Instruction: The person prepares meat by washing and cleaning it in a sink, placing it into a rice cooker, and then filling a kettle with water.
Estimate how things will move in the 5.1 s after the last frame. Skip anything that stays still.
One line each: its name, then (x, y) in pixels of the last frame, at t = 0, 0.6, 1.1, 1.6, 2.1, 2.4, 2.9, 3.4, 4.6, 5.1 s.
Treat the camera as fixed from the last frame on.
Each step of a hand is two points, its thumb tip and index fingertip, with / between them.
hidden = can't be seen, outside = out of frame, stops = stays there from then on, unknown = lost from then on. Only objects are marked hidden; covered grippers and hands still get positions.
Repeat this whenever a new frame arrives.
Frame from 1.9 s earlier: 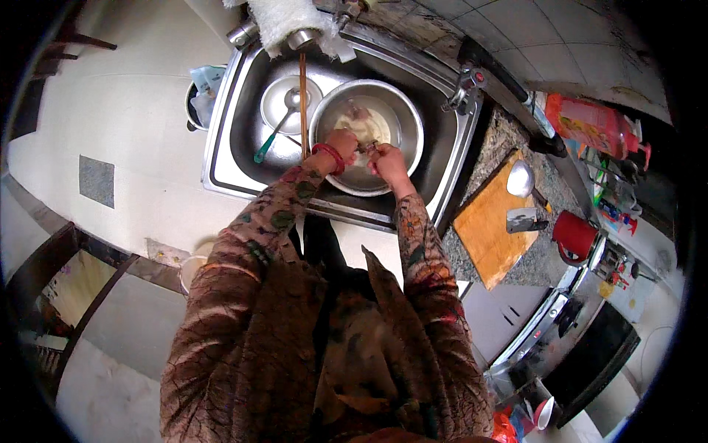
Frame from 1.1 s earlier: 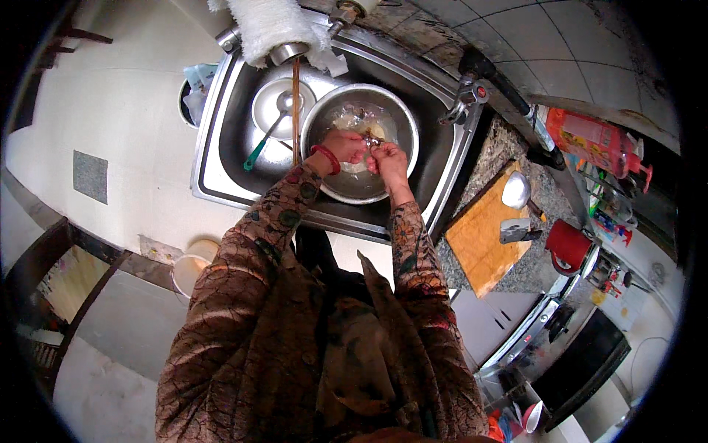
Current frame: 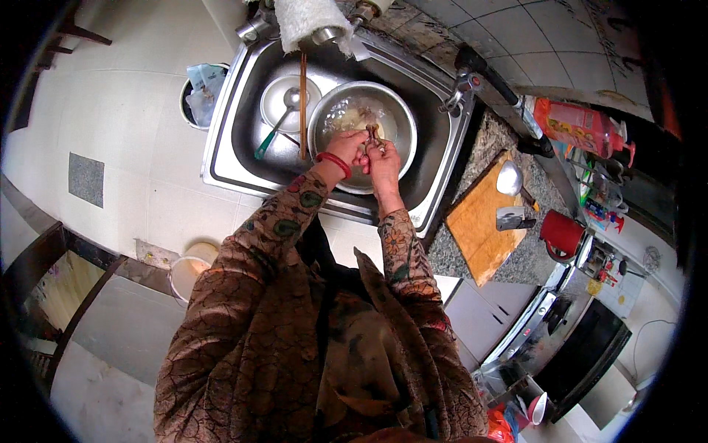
brown meat pieces: (374, 137) (376, 137) (373, 142) (377, 146) (376, 147) (376, 151) (361, 145) (370, 147) (370, 159) (363, 138)
left hand: (365, 133)/(370, 138) (372, 141)/(374, 143) (370, 147)/(372, 148) (374, 147)/(369, 144) (372, 150)/(369, 146) (367, 151)/(368, 162) (361, 142)/(361, 149) (357, 151)/(366, 153) (365, 166)/(363, 163) (351, 159)/(349, 153)
right hand: (372, 146)/(370, 145) (378, 144)/(374, 150) (376, 149)/(372, 154) (379, 152)/(378, 162) (380, 153)/(376, 153) (384, 154)/(377, 152) (389, 154)/(386, 144) (375, 148)/(373, 145) (371, 154)/(368, 156) (363, 158)/(367, 151)

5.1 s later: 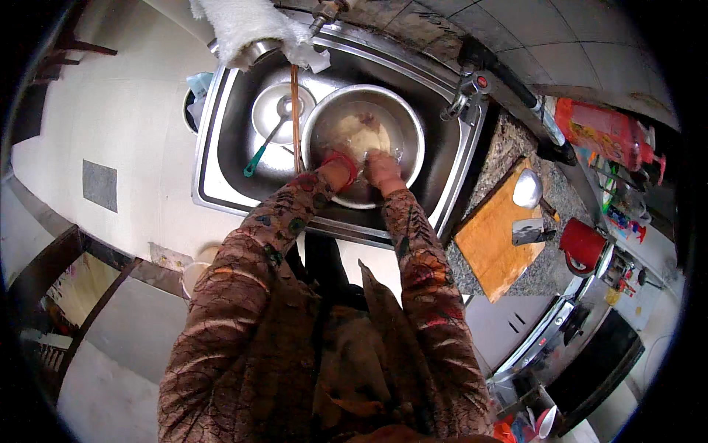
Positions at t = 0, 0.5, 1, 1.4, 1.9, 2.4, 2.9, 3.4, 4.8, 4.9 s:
brown meat pieces: (364, 146) (360, 128) (360, 141) (360, 157) (359, 158) (361, 160) (364, 162) (361, 165) (380, 147) (379, 147)
left hand: (355, 166)/(354, 160) (348, 148)/(345, 142) (371, 150)/(368, 151) (361, 161)/(364, 163) (363, 164)/(366, 163) (363, 165)/(367, 163) (364, 165)/(370, 160) (367, 151)/(368, 152) (347, 146)/(345, 139) (350, 148)/(348, 144)
right hand: (368, 165)/(372, 157) (362, 134)/(366, 128) (379, 148)/(377, 148) (372, 158)/(369, 157) (371, 161)/(369, 159) (376, 162)/(373, 160) (375, 164)/(374, 161) (370, 166)/(370, 162) (386, 147)/(381, 140) (362, 149)/(362, 140)

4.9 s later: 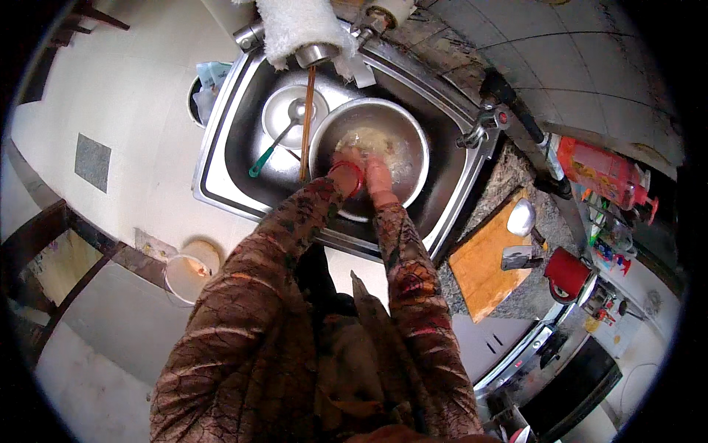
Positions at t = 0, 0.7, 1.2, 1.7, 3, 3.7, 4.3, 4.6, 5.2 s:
brown meat pieces: (384, 162) (376, 159) hidden hidden hidden (373, 158) (378, 159) (374, 163) (364, 149)
left hand: (355, 159)/(353, 154) (374, 160)/(379, 155) (376, 175)/(378, 151) (378, 175)/(382, 147) (358, 162)/(357, 165) (360, 157)/(355, 154) (373, 157)/(378, 152) (367, 163)/(367, 164) (358, 148)/(359, 147)
right hand: (367, 162)/(368, 153) (385, 163)/(383, 158) (379, 168)/(377, 156) (402, 166)/(394, 157) (387, 168)/(383, 163) (380, 169)/(379, 169) (394, 158)/(390, 149) (384, 166)/(377, 163) (368, 154)/(366, 141)

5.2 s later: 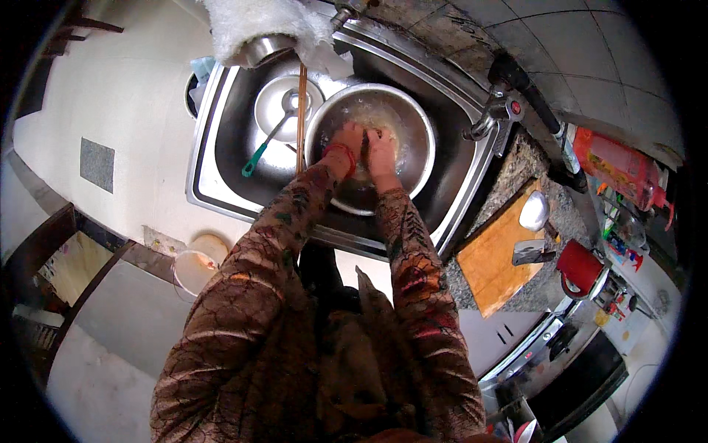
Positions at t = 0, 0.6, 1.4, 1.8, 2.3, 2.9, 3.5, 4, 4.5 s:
brown meat pieces: (366, 138) (376, 150) hidden hidden hidden hidden hidden (377, 165) (370, 167)
left hand: (359, 138)/(361, 137) (367, 137)/(360, 138) (378, 159)/(372, 157) (371, 158)/(365, 161) (356, 165)/(354, 160) (358, 155)/(355, 152) (362, 136)/(359, 140) (383, 130)/(388, 144) (354, 125)/(365, 134)
right hand: (370, 144)/(368, 130) (387, 138)/(393, 134) (381, 143)/(378, 144) (395, 146)/(395, 151) (377, 168)/(376, 160) (385, 151)/(387, 150) (391, 144)/(389, 146) (393, 158)/(381, 153) (397, 169)/(383, 155)

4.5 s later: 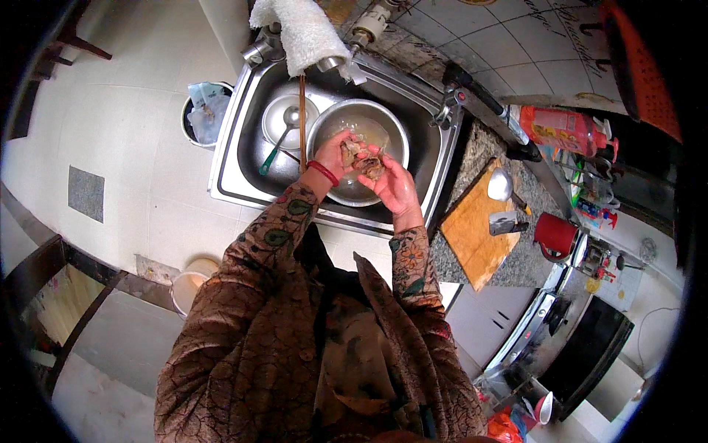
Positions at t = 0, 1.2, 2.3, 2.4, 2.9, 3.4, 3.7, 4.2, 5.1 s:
brown meat pieces: (363, 161) (364, 166) (408, 133) (409, 132) (408, 120) (411, 124) (413, 130) (401, 126) (407, 125)
left hand: (346, 130)/(356, 137) (357, 149)/(370, 152) (403, 111)/(412, 120) (405, 110)/(413, 119) (406, 111)/(415, 109) (408, 116)/(415, 111) (405, 110)/(421, 110) (401, 110)/(409, 108) (408, 110)/(419, 114)
right hand: (385, 157)/(372, 149) (373, 177)/(376, 158) (452, 122)/(452, 114) (450, 124)/(450, 116) (413, 124)/(412, 115) (420, 122)/(420, 110) (428, 122)/(428, 108) (414, 117)/(408, 110) (411, 114)/(408, 106)

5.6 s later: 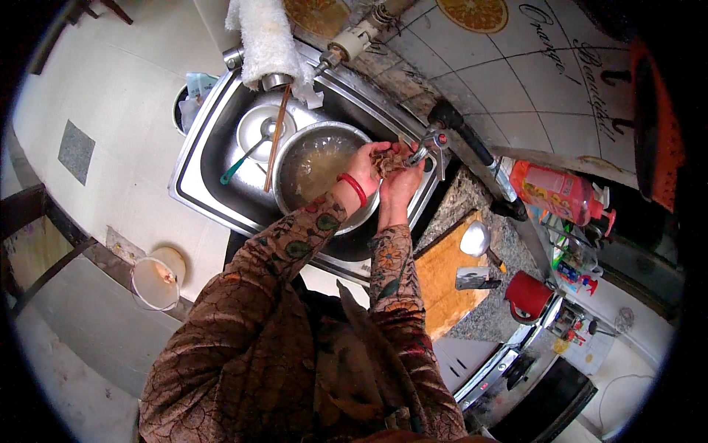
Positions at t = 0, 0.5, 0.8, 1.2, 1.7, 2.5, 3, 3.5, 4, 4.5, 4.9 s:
brown meat pieces: (391, 159) (399, 161) (397, 164) (401, 157) (387, 157) (378, 165) (372, 167) (372, 172) (280, 161) (255, 168) (253, 173)
large steel basin: (327, 178) (327, 178) (327, 178) (327, 178) (327, 178) (327, 178) (327, 178) (327, 178) (327, 178) (331, 178) (342, 189)
chrome faucet lever: (440, 156) (440, 156) (440, 156) (440, 156) (440, 156) (440, 156) (440, 156) (440, 156) (430, 151) (432, 141) (432, 141)
left hand: (377, 144)/(389, 145) (389, 139)/(398, 143) (393, 145)/(405, 147) (393, 134)/(405, 146) (382, 132)/(393, 139) (377, 144)/(384, 149) (378, 139)/(381, 147) (378, 145)/(381, 159) (278, 132)/(285, 147) (256, 139)/(262, 155) (254, 144)/(259, 159)
right hand: (414, 152)/(410, 145) (389, 155)/(395, 146) (411, 155)/(410, 148) (397, 158)/(402, 149) (395, 162)/(397, 145) (426, 168)/(423, 147) (444, 168)/(424, 143) (448, 183)/(441, 171) (425, 173)/(422, 165) (349, 212)/(350, 214) (377, 215)/(375, 221)

